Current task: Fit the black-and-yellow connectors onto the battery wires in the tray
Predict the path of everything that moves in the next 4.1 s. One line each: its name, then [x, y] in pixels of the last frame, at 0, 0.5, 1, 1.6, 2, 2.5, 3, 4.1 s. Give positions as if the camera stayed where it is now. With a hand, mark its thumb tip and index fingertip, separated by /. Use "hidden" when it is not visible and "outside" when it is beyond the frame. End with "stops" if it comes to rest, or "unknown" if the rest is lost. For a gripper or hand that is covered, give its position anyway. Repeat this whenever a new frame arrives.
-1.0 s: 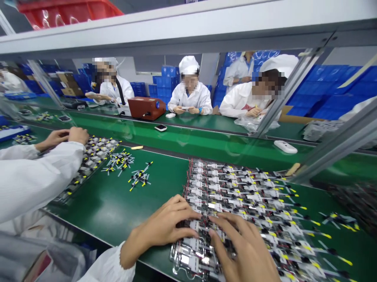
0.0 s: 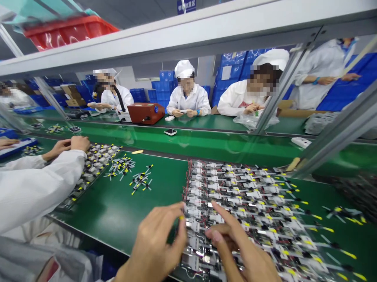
black-and-yellow connector: [179, 219] [211, 212] [204, 209] [201, 210] [201, 210] [200, 210] [200, 210] [209, 212]
left hand: [177, 217]/[183, 213] [208, 207]/[217, 199] [187, 208]/[203, 217] [197, 217]/[199, 210] [199, 220]/[200, 210] [199, 219]/[199, 211] [200, 219]/[199, 212] [199, 221]/[202, 208]

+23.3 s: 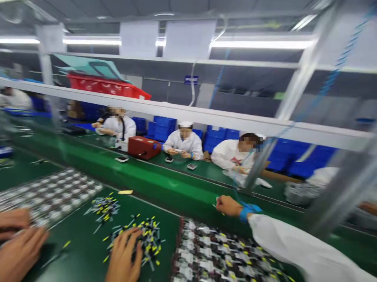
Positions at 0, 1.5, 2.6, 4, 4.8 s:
black-and-yellow connector: hidden outside outside outside [195, 281]
left hand: [137, 243]/[143, 234] outside [180, 275]/outside outside outside

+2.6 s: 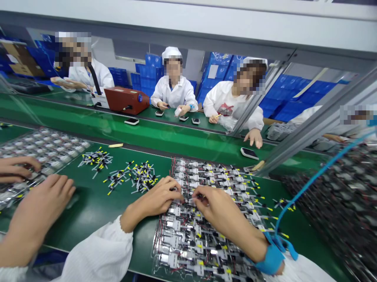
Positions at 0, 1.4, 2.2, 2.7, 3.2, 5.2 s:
black-and-yellow connector: [190, 198] [183, 198] [182, 197] [182, 198] [180, 195] hidden
left hand: [171, 195]/[183, 204] [180, 204]/[180, 199] [181, 203]/[179, 199] [182, 203]/[178, 200] [181, 202]/[178, 200] [129, 186]/[132, 183]
right hand: [199, 200]/[193, 201] [187, 200]/[183, 201] stops

